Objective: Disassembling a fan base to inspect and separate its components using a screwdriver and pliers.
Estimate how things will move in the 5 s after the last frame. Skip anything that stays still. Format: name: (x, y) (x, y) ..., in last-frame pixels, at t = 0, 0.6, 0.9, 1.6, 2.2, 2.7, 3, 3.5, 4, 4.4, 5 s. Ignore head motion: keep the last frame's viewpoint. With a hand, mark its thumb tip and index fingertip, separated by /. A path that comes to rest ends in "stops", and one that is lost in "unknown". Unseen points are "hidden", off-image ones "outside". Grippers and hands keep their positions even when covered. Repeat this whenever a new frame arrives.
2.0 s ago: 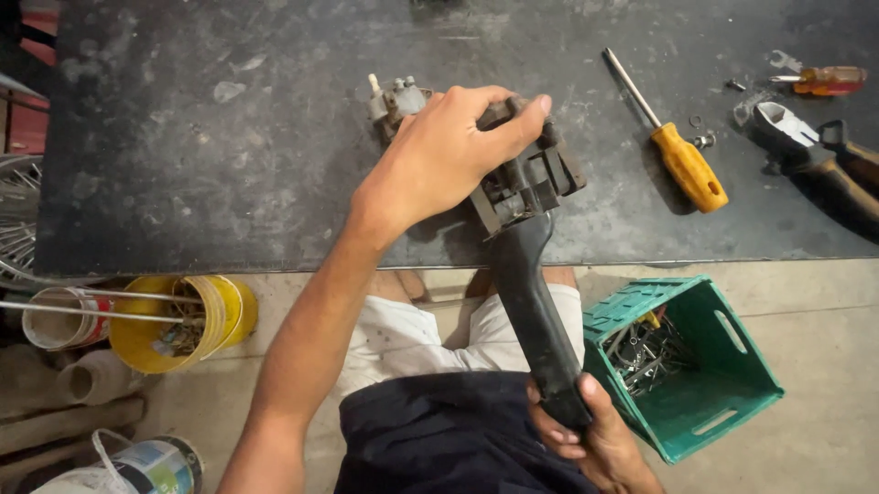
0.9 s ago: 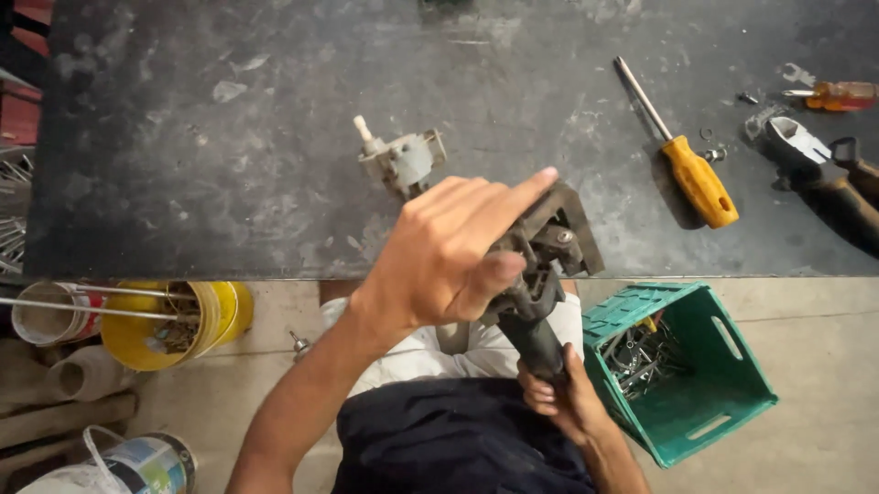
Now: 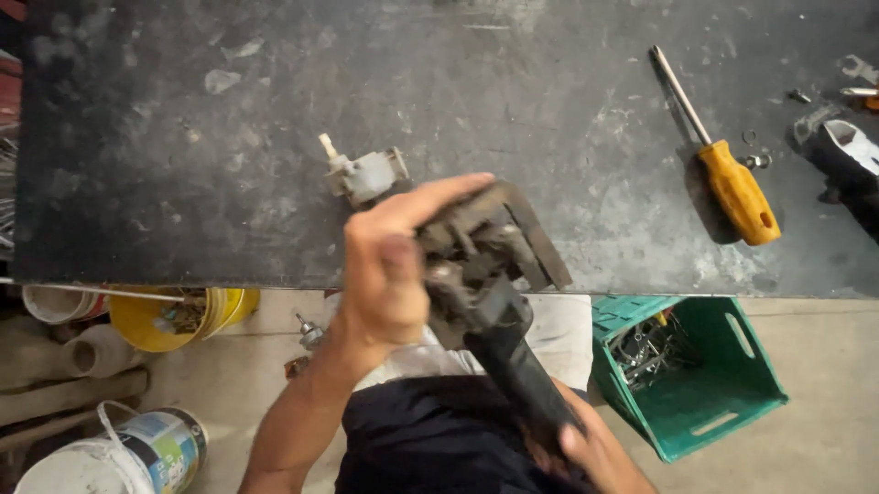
black fan neck assembly with gray gearbox: (488, 295) (403, 278) (390, 271) (355, 320) (434, 288) (480, 283) (476, 288) (494, 268) (521, 273) (538, 309) (526, 317)
left hand: (393, 251)/(484, 191) (101, 106)/(251, 103) (104, 108)/(142, 50) (63, 111)/(309, 133) (189, 162)/(309, 112) (479, 222)/(499, 175) (516, 282)/(503, 185) (576, 412)/(595, 377) (405, 347)/(385, 307) (399, 376)/(410, 223) (369, 318)/(384, 255)
right hand: (567, 430)/(512, 372) outside/(617, 423) outside/(605, 451) outside/(541, 471) (576, 483)/(612, 396) (490, 417)/(484, 369) (486, 406)/(484, 369) (500, 408)/(513, 353) (558, 461)/(501, 420) (587, 474)/(530, 463) (508, 432)/(499, 395)

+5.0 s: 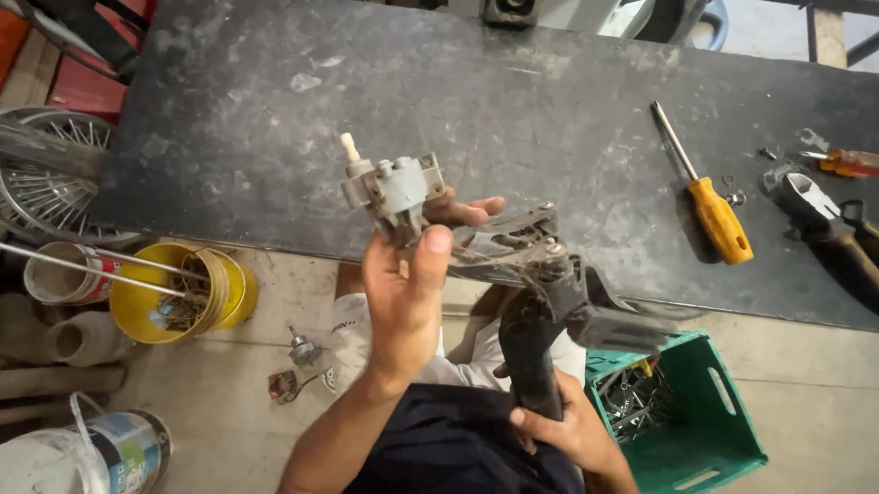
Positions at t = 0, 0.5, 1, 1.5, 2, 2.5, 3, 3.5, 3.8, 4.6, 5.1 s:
black fan neck assembly with gray gearbox: (543, 291) (543, 290) (548, 301) (546, 299) (549, 288) (542, 305) (521, 368) (492, 378) (498, 372) (530, 352) (545, 334)
left hand: (445, 234)/(453, 200) (468, 243)/(470, 205) (464, 254)/(473, 216) (463, 256)/(470, 216) (451, 234)/(466, 202) (419, 201)/(477, 184) (417, 253)/(471, 180) (419, 260)/(483, 194) (406, 260)/(455, 191) (420, 255)/(455, 189) (429, 264)/(457, 219)
right hand: (509, 416)/(501, 385) (558, 462)/(505, 433) (546, 462)/(499, 422) (564, 469)/(508, 436) (542, 457)/(492, 407) (500, 417)/(520, 432) (491, 416)/(499, 379) (509, 372)/(500, 351) (515, 384)/(507, 369) (502, 368)/(515, 370) (491, 383)/(515, 342)

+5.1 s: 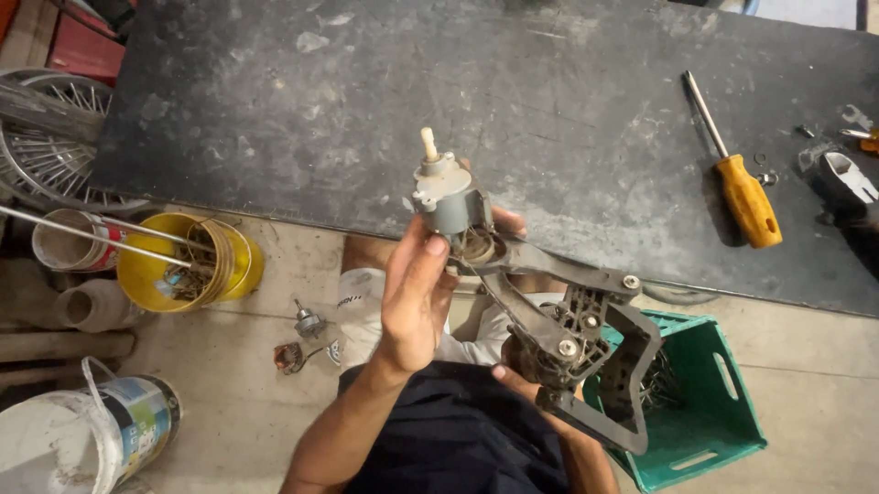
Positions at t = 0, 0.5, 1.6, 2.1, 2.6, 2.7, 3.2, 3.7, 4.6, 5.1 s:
black fan neck assembly with gray gearbox: (556, 318) (518, 350) (471, 359) (510, 345) (511, 347) (509, 349) (490, 344) (474, 335) (468, 348) (470, 352)
left hand: (441, 242)/(472, 195) (429, 223)/(479, 174) (459, 322)/(469, 281) (452, 339)/(459, 280) (453, 343)/(456, 300) (448, 342)/(455, 302) (453, 343)/(455, 271) (471, 319)/(473, 272) (464, 362)/(479, 279) (487, 370)/(497, 311)
right hand: (497, 365)/(523, 324) (577, 390)/(561, 346) (620, 331)/(608, 345) unknown

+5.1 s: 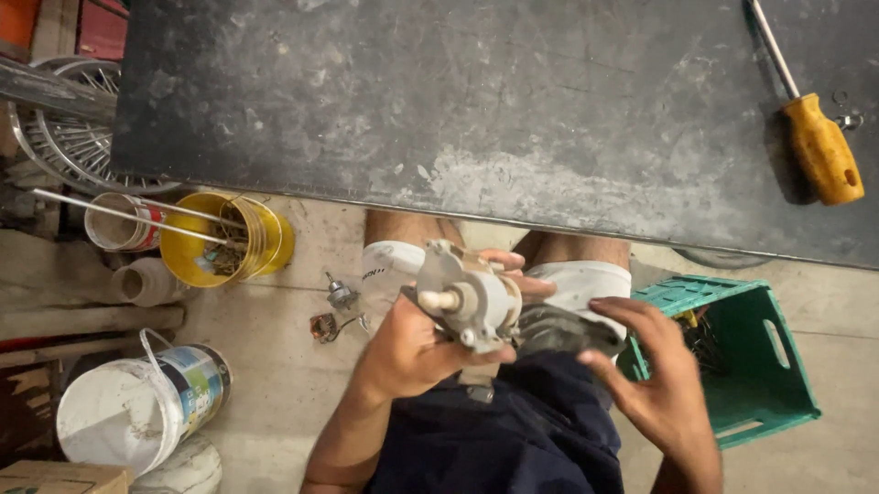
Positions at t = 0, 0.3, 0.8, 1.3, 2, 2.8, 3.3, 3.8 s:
black fan neck assembly with gray gearbox: (494, 329) (497, 310) (495, 302) (501, 299) (506, 298) (494, 296) (521, 299) (521, 312)
left hand: (510, 353)/(521, 288) (516, 320)/(534, 269) (522, 308)/(539, 274) (536, 303)/(545, 277) (545, 273)/(533, 268) (532, 254)/(530, 258) (505, 314)/(494, 245) (512, 345)/(508, 262)
right hand: (581, 357)/(592, 313) (543, 346)/(545, 320) (508, 337)/(517, 323) (533, 325)/(533, 330) (509, 304)/(524, 307) (491, 312)/(508, 303) (494, 362)/(514, 360) (479, 377)/(505, 342)

